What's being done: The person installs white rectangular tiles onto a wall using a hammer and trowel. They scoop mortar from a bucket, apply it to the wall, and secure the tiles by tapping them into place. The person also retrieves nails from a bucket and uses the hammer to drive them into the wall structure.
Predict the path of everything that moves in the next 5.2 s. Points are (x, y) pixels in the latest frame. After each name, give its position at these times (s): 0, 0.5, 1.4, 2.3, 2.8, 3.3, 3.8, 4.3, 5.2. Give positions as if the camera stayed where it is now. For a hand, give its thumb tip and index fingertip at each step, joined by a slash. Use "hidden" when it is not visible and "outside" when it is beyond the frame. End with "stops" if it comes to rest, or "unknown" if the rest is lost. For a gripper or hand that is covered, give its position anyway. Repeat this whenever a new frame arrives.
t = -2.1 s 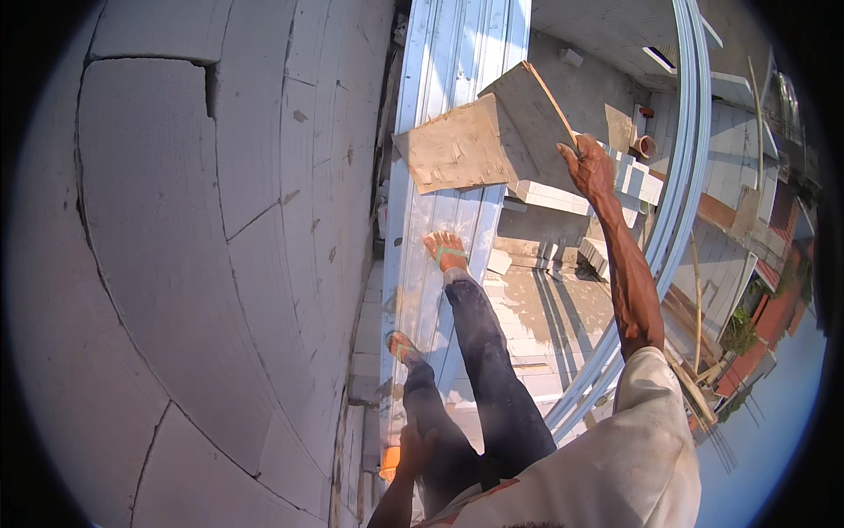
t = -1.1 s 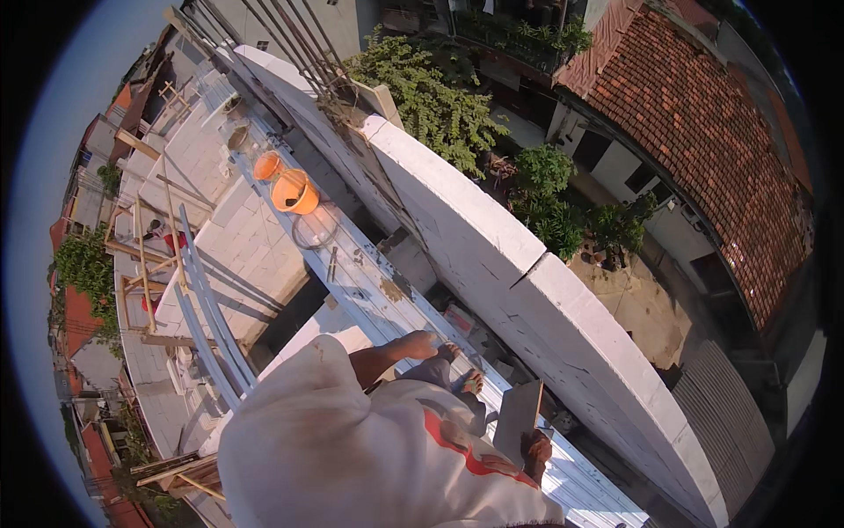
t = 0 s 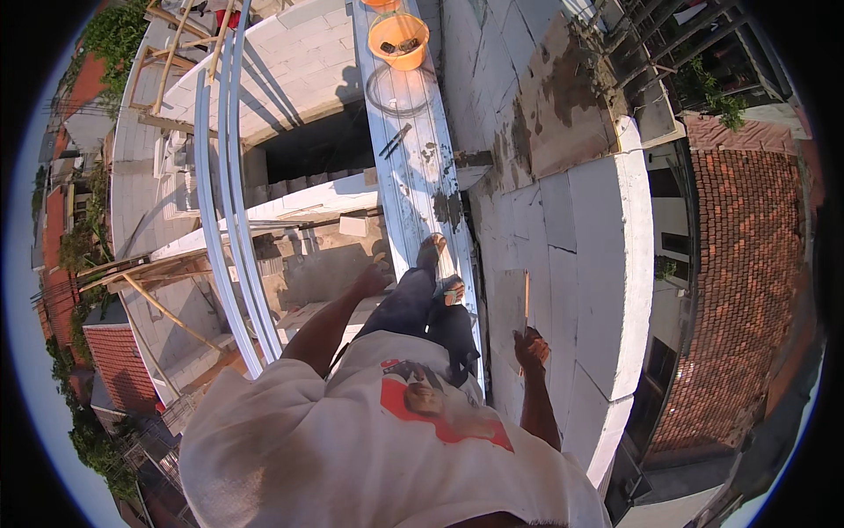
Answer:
pale plywood board: (512, 314) (497, 227) (484, 148) (486, 150) (489, 145) (490, 148) hidden hidden hidden
left hand: (391, 283)/(386, 275) (429, 240)/(414, 217) (442, 154)/(437, 141) (409, 120)/(401, 121) (395, 167)/(379, 158) (407, 157)/(382, 146) (406, 161)/(384, 151) (399, 169)/(388, 161) (380, 95)/(375, 98)
right hand: (515, 331)/(523, 336) (507, 252)/(514, 254) (489, 166)/(496, 165) (492, 164)/(499, 163) (493, 157)/(500, 159) (495, 158)/(505, 154) (465, 128)/(467, 118) (415, 92)/(417, 84) (484, 73)/(493, 73)

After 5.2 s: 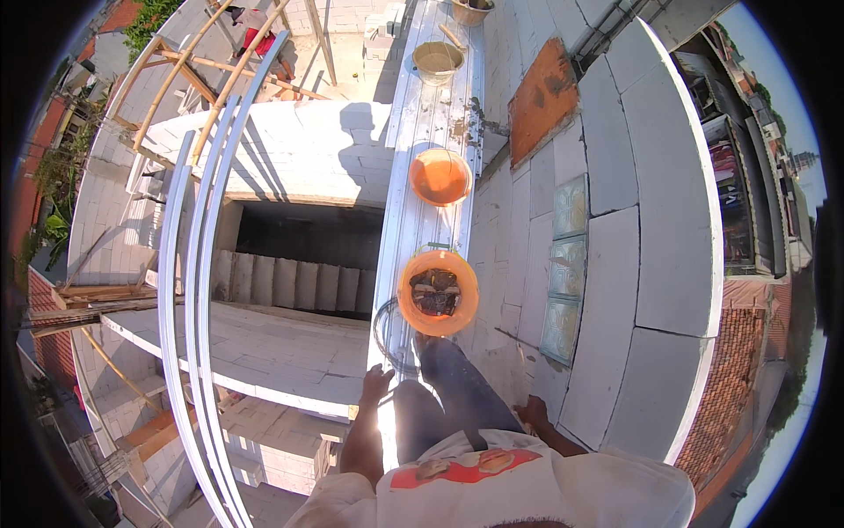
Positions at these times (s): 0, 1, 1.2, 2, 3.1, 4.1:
pale plywood board: hidden (530, 325) (540, 308) (568, 199) (588, 105) (599, 49)
left hand: (393, 379)/(385, 368) (355, 350)/(340, 342) (355, 333)/(340, 323) (345, 258)/(336, 267) (397, 99)/(387, 103) (401, 48)/(390, 56)
right hand: (511, 409)/(520, 403) (540, 362)/(548, 350) (549, 349)/(557, 337) (591, 233)/(600, 227) (600, 128)/(611, 132) (612, 62)/(618, 65)

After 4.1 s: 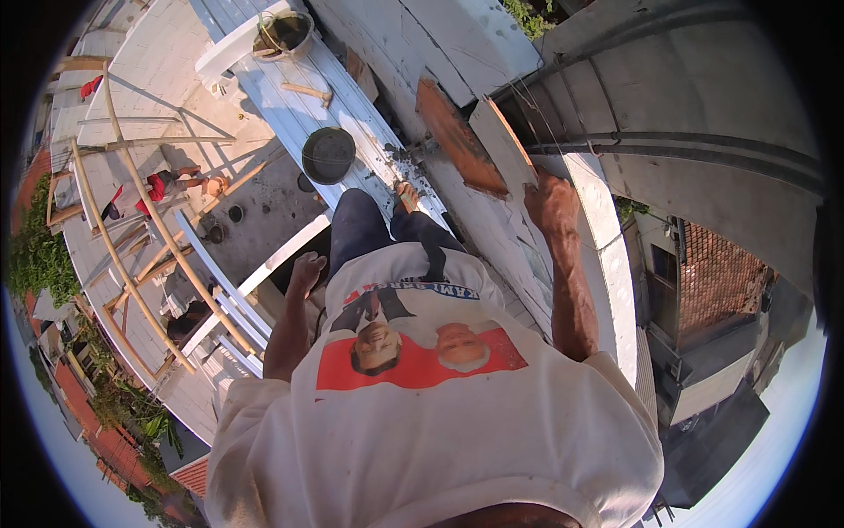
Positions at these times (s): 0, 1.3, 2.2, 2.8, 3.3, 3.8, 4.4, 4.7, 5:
pale plywood board: (502, 148) (485, 115) (381, 121) (404, 141) (488, 134) (499, 138) (498, 134) (499, 133) (510, 136)
left hand: (323, 257)/(317, 255) (339, 162)/(336, 155) (322, 112)/(322, 102) (400, 147)/(416, 138) (353, 155)/(361, 135) (300, 202)/(300, 194) (392, 144)/(397, 130) (463, 140)/(478, 122) (481, 161)/(522, 148)
right hand: (528, 186)/(535, 168) (510, 146)/(520, 132) (440, 186)/(455, 172) (442, 186)/(451, 171) (522, 187)/(530, 181) (531, 190)/(538, 183) (532, 184)/(553, 183) (533, 181)/(556, 177) (522, 189)/(553, 175)

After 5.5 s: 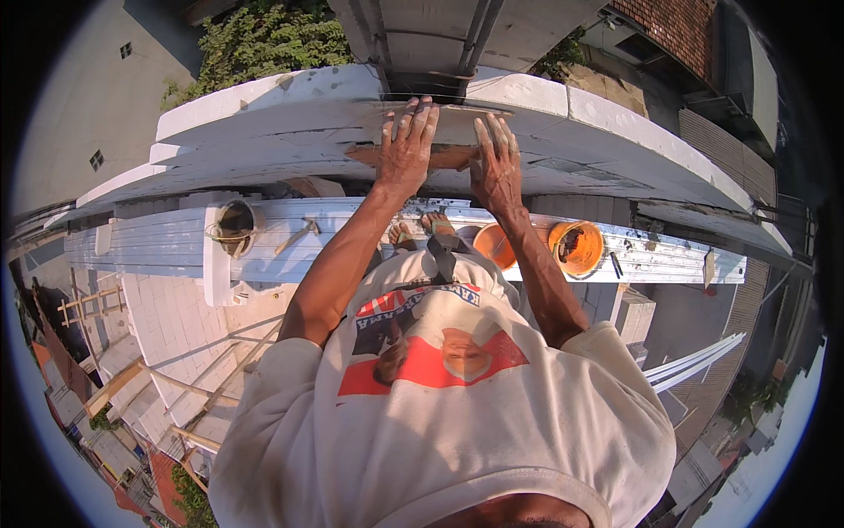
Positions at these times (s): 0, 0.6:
right hand: (482, 163)/(481, 123) (470, 274)/(479, 271)

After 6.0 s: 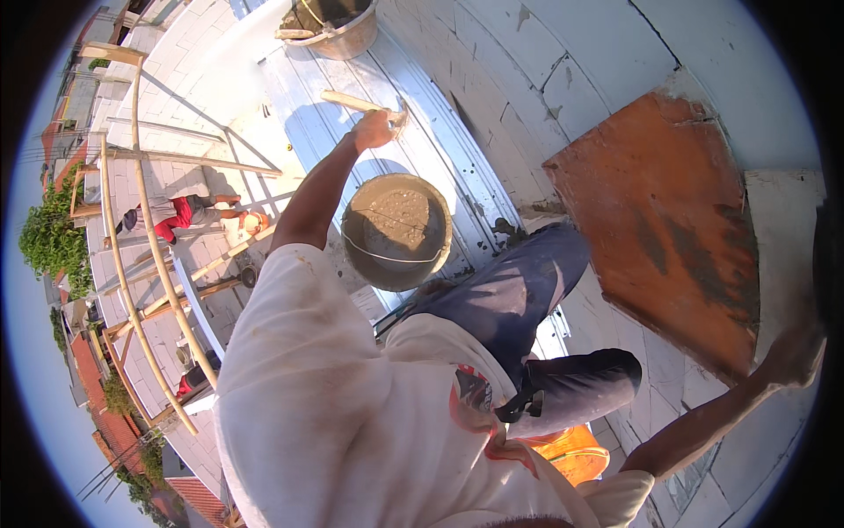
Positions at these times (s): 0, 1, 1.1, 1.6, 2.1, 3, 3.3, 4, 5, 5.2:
claw hammer with wooden handle: (365, 107) (436, 113) (449, 119) hidden hidden (814, 314) hidden (685, 412) (642, 415) (608, 416)
left hand: (393, 131)/(388, 117) (436, 109)/(432, 97) (458, 95)/(456, 84) unknown

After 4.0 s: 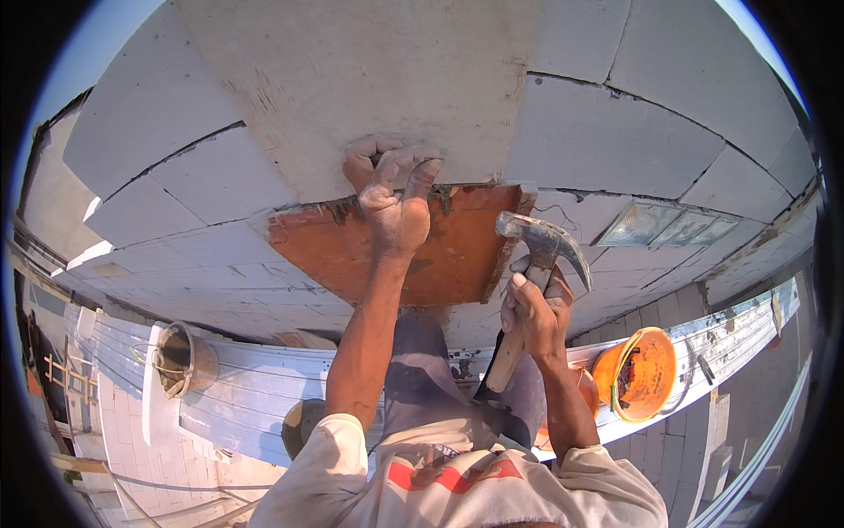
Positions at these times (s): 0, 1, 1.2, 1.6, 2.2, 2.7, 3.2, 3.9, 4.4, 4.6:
pale plywood board: (376, 86) (362, 113) (361, 118) (364, 115) (367, 121) stops
claw hammer with wooden handle: (531, 281) (537, 325) (529, 360) (628, 282) (574, 221) (549, 215) (568, 213) (547, 203) (592, 210) (538, 214)
left hand: (437, 166)/(429, 159) (477, 164)/(471, 163) (476, 164)/(471, 164) (479, 162)/(473, 161) (474, 164)/(471, 160) (478, 164)/(473, 163) (471, 168)/(470, 163) (478, 163)/(471, 164) stops
right hand: (516, 279)/(515, 275) (537, 344)/(546, 302) (525, 365)/(532, 337) (604, 315)/(628, 283) (555, 272)/(560, 227) (549, 263)/(546, 221) (553, 267)/(555, 221) (552, 259)/(553, 204) (555, 262)/(563, 217) (550, 262)/(546, 214)

